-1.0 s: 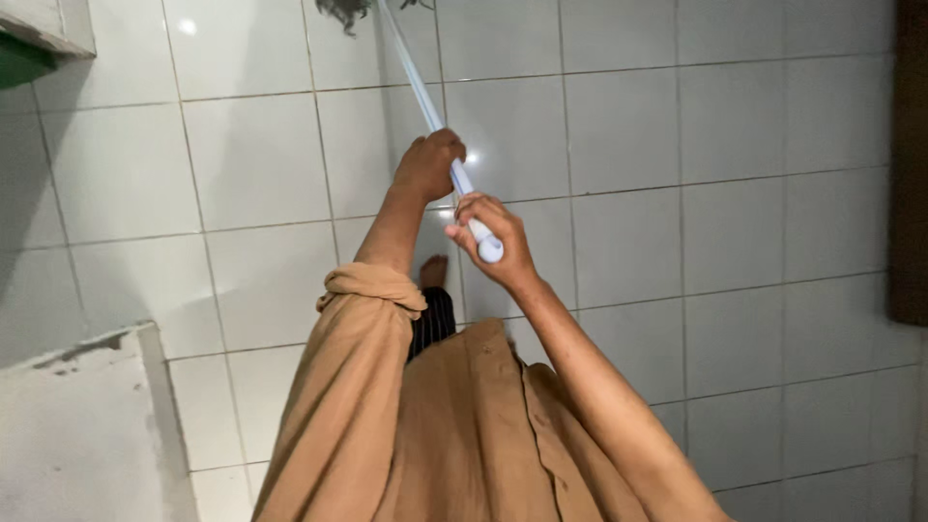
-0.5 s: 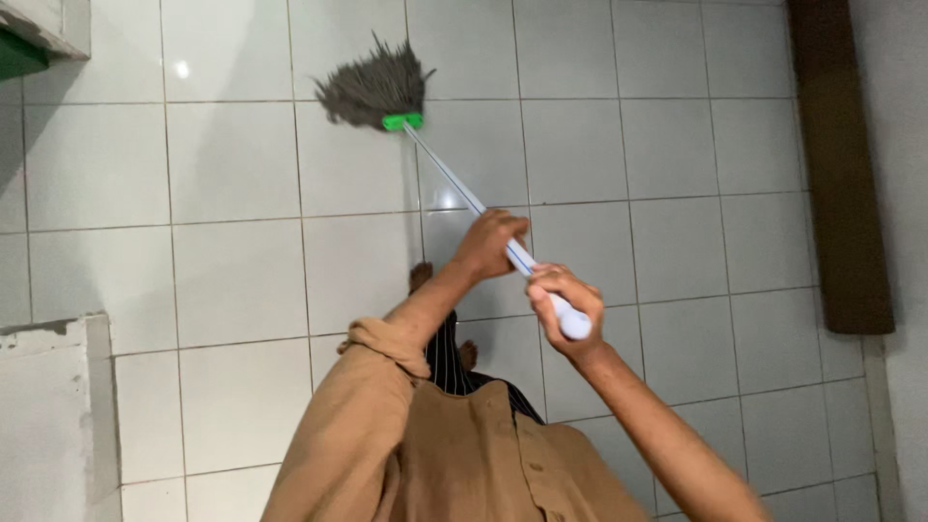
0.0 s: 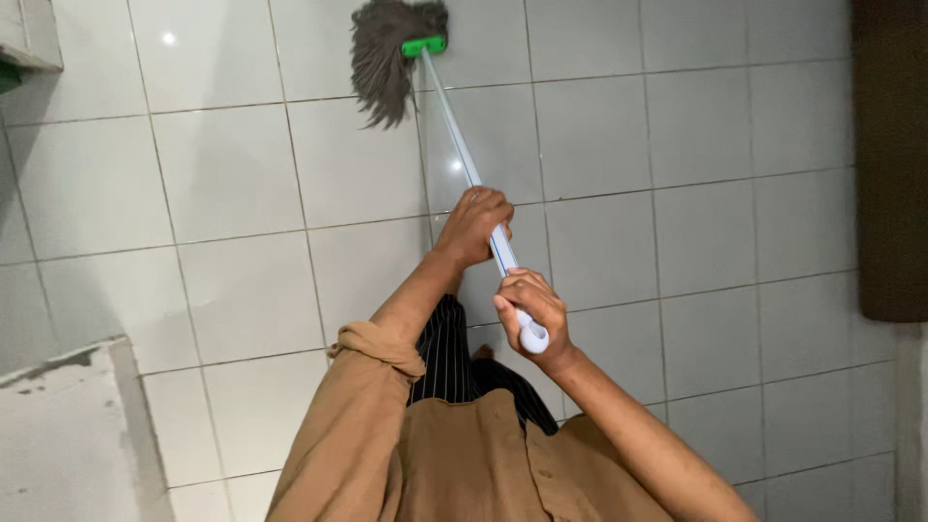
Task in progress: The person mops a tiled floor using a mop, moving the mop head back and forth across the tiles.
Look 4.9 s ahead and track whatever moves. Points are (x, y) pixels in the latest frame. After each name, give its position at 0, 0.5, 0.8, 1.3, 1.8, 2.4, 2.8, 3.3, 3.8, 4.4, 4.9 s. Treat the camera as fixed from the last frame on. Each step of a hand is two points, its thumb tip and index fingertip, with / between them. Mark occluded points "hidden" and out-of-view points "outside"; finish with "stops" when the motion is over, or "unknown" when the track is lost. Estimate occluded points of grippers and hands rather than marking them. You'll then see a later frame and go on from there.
string mop with pale blue handle: (467, 162) (464, 115) (463, 125) (472, 203) (500, 171) (468, 122) (448, 130) (497, 178) (514, 128) (502, 138) (342, 147)
left hand: (504, 229)/(501, 225) (473, 178)/(485, 147) (481, 194)/(489, 162) (515, 244)/(516, 236) (547, 234)/(544, 226) (484, 185)/(492, 150) (473, 198)/(484, 178) (536, 224)/(539, 211) (528, 189)/(533, 186) (519, 192)/(517, 189) (376, 196)/(380, 192)
right hand: (498, 295)/(502, 299) (466, 209)/(471, 211) (465, 218)/(471, 212) (529, 314)/(532, 315) (578, 280)/(575, 285) (486, 201)/(486, 200) (478, 233)/(480, 230) (568, 270)/(567, 272) (549, 244)/(549, 244) (524, 251)/(530, 253) (393, 257)/(398, 258)

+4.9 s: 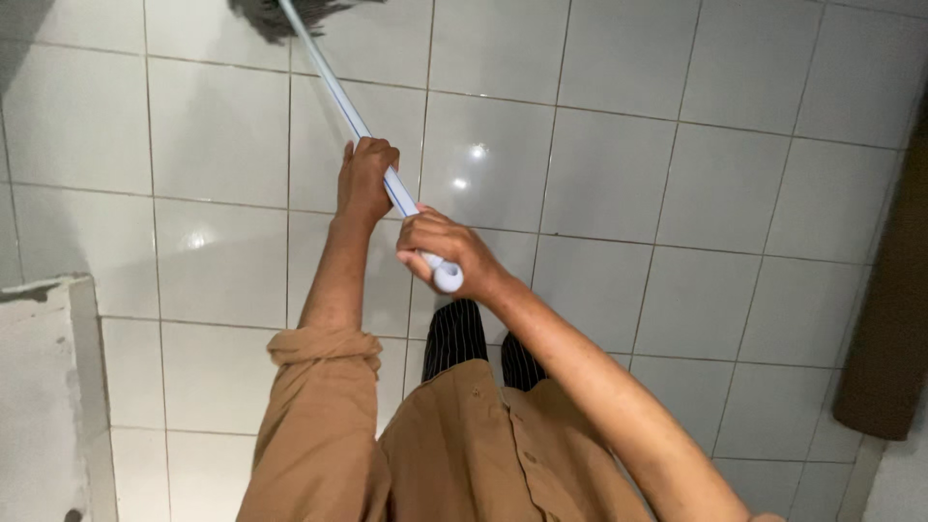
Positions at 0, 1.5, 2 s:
string mop with pale blue handle: (354, 119) (464, 146) (330, 132)
left hand: (386, 175)/(391, 172) (461, 211)/(464, 206) (367, 209)/(371, 177)
right hand: (399, 253)/(405, 254) (436, 299)/(443, 300) (378, 275)/(372, 270)

